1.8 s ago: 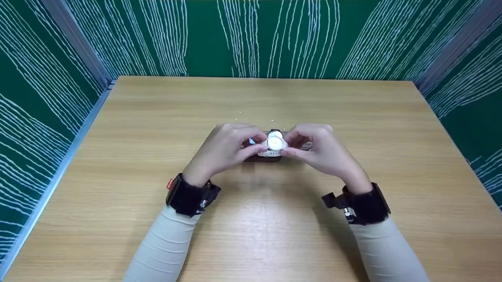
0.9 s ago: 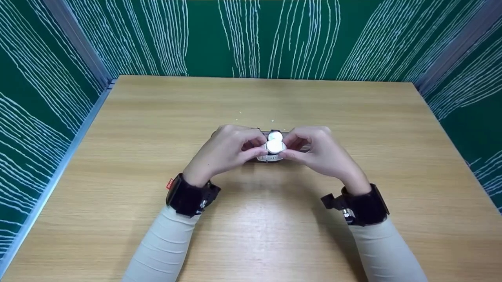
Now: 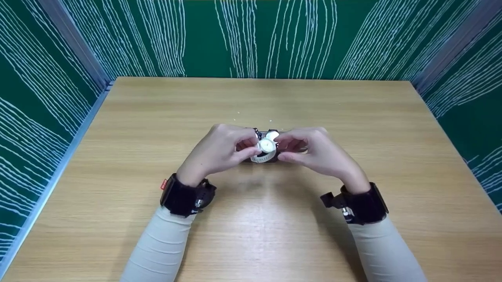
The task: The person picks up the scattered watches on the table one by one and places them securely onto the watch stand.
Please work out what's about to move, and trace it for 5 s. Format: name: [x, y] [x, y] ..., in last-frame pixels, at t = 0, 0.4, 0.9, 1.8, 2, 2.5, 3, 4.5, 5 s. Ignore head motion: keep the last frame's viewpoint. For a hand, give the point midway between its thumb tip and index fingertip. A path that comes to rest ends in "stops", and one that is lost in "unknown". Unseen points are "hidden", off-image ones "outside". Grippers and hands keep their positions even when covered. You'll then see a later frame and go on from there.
white watch with pale strap: [266, 147] [240, 125] [208, 107] [211, 127] [212, 128] [213, 132] [214, 135] [219, 138] [220, 137]
left hand: [267, 148] [242, 127] [213, 111] [217, 128] [219, 130] [219, 136] [219, 141] [225, 148] [227, 148]
right hand: [287, 149] [303, 133] [314, 127] [313, 136] stops

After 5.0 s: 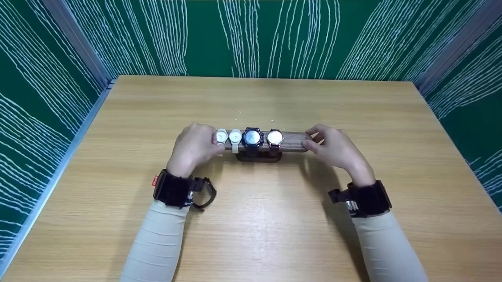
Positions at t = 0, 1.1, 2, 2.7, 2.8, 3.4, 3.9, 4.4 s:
left hand: [229, 148] [230, 147] [224, 145] [229, 153] [227, 157] [214, 178] [213, 184] [219, 182]
right hand: [314, 138] [314, 138] [309, 136] [299, 138] [298, 140] [284, 149] [279, 153] [280, 155]

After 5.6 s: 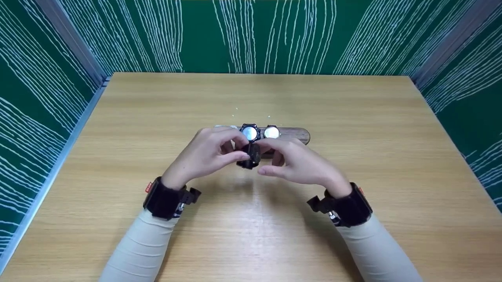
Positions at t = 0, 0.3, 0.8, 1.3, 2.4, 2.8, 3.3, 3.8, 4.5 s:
black watch with dark dial: [249, 156] [254, 153] [257, 146] [259, 146] [305, 115] [313, 119] [307, 128] [303, 134] [297, 134]
left hand: [258, 151] [259, 149] [257, 145] [258, 145] [216, 124] [222, 129] stops
right hand: [264, 159] [267, 159] [272, 150] [274, 150] [321, 119] [327, 122] [319, 132] [316, 143] [310, 144]

